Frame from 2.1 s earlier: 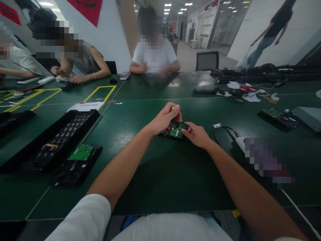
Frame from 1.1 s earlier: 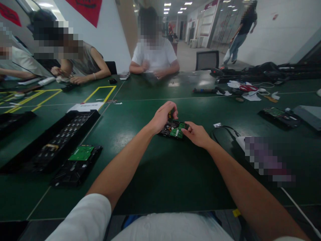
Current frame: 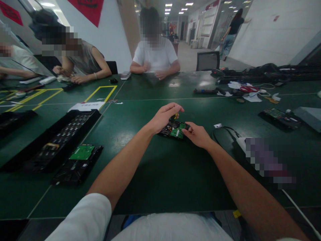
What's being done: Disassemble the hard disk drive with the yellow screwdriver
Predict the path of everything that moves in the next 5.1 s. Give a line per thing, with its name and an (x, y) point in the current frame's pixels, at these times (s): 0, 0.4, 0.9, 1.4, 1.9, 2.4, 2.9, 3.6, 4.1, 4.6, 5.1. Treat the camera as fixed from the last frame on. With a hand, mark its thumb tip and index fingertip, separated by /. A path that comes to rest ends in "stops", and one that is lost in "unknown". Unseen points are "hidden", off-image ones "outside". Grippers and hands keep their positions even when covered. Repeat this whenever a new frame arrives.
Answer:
left hand: (180, 106)/(182, 112) (179, 105)/(177, 107) (178, 104)/(180, 111) (180, 105)/(178, 109) (181, 105)/(181, 112) (175, 100)/(178, 110) (179, 103)/(178, 110) (178, 103)/(181, 109) (175, 100)/(177, 111) (177, 101)/(177, 112) (181, 105)/(176, 110)
right hand: (183, 130)/(184, 123) (183, 130)/(184, 123) (183, 130)/(184, 123) (183, 130)/(184, 123) (184, 130)/(184, 123) (184, 130)/(185, 123) (184, 130)/(185, 120) (191, 125)/(188, 120) (198, 123)/(196, 122) (192, 126)/(193, 127) (193, 126)/(192, 127)

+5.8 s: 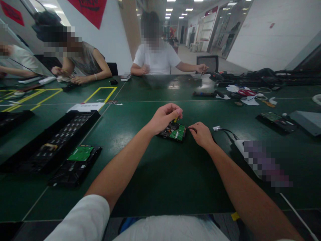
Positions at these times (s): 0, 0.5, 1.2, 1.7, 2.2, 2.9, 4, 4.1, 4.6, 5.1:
left hand: (183, 111)/(181, 113) (178, 105)/(181, 112) (181, 112)/(182, 110) (179, 109)/(182, 109) (181, 112)/(183, 111) (181, 113)/(182, 114) (178, 108)/(179, 113) (177, 108)/(180, 113) (178, 110)/(178, 114) (175, 110)/(177, 112)
right hand: (191, 129)/(189, 128) (192, 129)/(189, 129) (182, 134)/(179, 132) (180, 136)/(180, 132) (180, 136)/(180, 132) (177, 145)/(180, 132) (179, 140)/(181, 131) stops

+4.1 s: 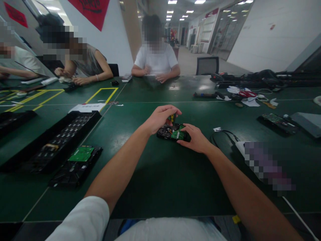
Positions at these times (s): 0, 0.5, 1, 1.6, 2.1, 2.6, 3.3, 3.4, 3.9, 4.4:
left hand: (178, 109)/(180, 114) (178, 111)/(179, 115) (176, 111)/(178, 113) (178, 112)/(180, 117) (175, 111)/(177, 117) (178, 113)/(179, 118) (178, 110)/(178, 116) (178, 110)/(178, 117) (180, 111)/(177, 116) (183, 116)/(182, 120)

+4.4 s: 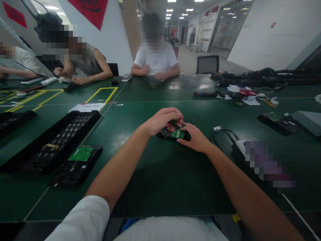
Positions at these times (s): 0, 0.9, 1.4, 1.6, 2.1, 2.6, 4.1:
left hand: (182, 116)/(181, 119) (180, 111)/(179, 116) (181, 113)/(183, 119) (180, 112)/(180, 118) (179, 113)/(182, 117) (179, 110)/(179, 114) (180, 109)/(181, 114)

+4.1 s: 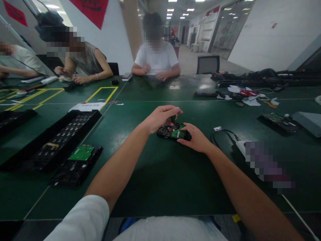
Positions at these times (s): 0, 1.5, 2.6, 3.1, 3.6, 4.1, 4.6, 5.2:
left hand: (181, 109)/(182, 113) (182, 110)/(181, 116) (183, 110)/(183, 119) (181, 110)/(182, 117) (181, 107)/(181, 118) (184, 114)/(183, 121) (181, 110)/(181, 117) (183, 111)/(182, 120)

